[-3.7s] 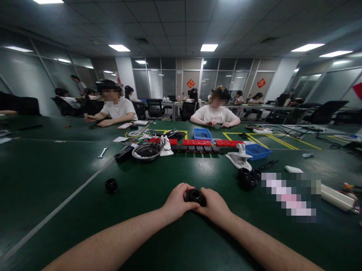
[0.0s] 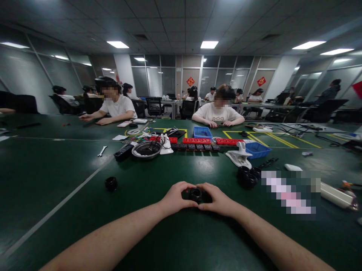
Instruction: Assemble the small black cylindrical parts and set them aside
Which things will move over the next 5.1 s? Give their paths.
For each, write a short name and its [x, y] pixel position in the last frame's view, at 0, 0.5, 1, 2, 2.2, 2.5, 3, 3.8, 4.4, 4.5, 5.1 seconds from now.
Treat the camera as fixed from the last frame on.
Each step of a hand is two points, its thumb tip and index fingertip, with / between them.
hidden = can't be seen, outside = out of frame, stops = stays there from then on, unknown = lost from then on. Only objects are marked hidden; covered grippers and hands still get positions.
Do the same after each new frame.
right hand: [199, 209]/[196, 188] [201, 205]/[200, 199] [195, 207]/[197, 191] [195, 209]/[195, 191] [202, 207]/[198, 198] [199, 209]/[201, 199] [195, 209]/[195, 194] [195, 203]/[202, 197] [201, 207]/[199, 199] [201, 209]/[201, 199] [194, 209]/[195, 192]

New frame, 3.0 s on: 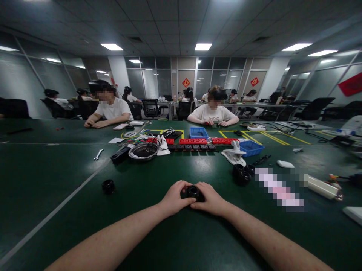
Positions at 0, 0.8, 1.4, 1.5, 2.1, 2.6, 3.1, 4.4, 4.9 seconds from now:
right hand: [191, 207]/[192, 192] [191, 201]/[198, 195] [197, 205]/[195, 197] [197, 206]/[197, 197] [191, 207]/[191, 191] [197, 207]/[198, 196] [190, 206]/[195, 193] [198, 203]/[195, 197] [190, 202]/[198, 195]

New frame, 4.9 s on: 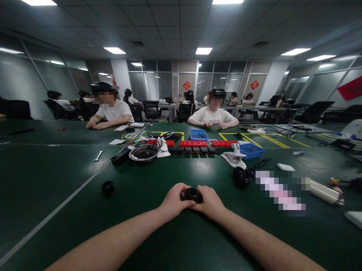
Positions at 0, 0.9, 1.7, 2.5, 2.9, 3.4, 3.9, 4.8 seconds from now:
right hand: [190, 205]/[198, 198] [195, 209]/[195, 196] [195, 209]/[193, 197] [189, 207]/[194, 194] [197, 205]/[193, 198] [190, 203]/[195, 193] [197, 204]/[194, 198] [197, 208]/[193, 199]

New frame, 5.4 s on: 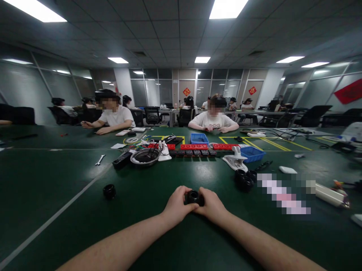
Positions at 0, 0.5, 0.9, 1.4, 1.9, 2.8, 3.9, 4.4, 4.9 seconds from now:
left hand: [195, 206]/[193, 194] [196, 208]/[198, 192] [197, 208]/[198, 193] [196, 206]/[195, 193] [195, 209]/[197, 194] [195, 206]/[197, 190] [197, 210]/[198, 195] [198, 210]/[196, 195] [197, 208]/[190, 184]
right hand: [194, 208]/[200, 201] [198, 211]/[193, 200] [198, 212]/[195, 202] [192, 214]/[195, 198] [198, 212]/[196, 204] [199, 210]/[195, 201] [200, 212]/[197, 203] [197, 212]/[202, 204] [197, 215]/[195, 194]

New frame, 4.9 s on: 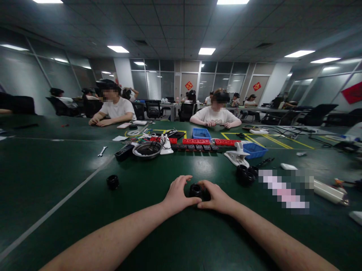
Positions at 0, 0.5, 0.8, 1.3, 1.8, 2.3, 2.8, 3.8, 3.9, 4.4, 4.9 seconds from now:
left hand: [199, 200]/[193, 178] [199, 199]/[199, 186] [199, 199]/[200, 186] [198, 199]/[197, 186] [199, 200]/[199, 187] [198, 199]/[198, 187] [199, 201]/[199, 189] [200, 200]/[199, 186] stops
right hand: [199, 207]/[197, 187] [201, 201]/[196, 194] [200, 203]/[198, 193] [195, 205]/[195, 188] [199, 204]/[200, 195] [196, 204]/[194, 186] [200, 203]/[198, 195] [198, 201]/[197, 194] [198, 202]/[199, 194] [196, 207]/[194, 188] [201, 200]/[197, 193]

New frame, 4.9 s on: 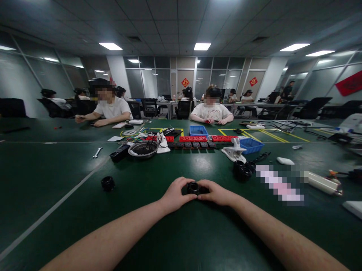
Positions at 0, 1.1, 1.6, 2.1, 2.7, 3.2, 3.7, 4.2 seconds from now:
right hand: [198, 198]/[193, 191] [200, 202]/[197, 196] [192, 199]/[198, 191] [198, 203]/[197, 195] [191, 203]/[192, 186] stops

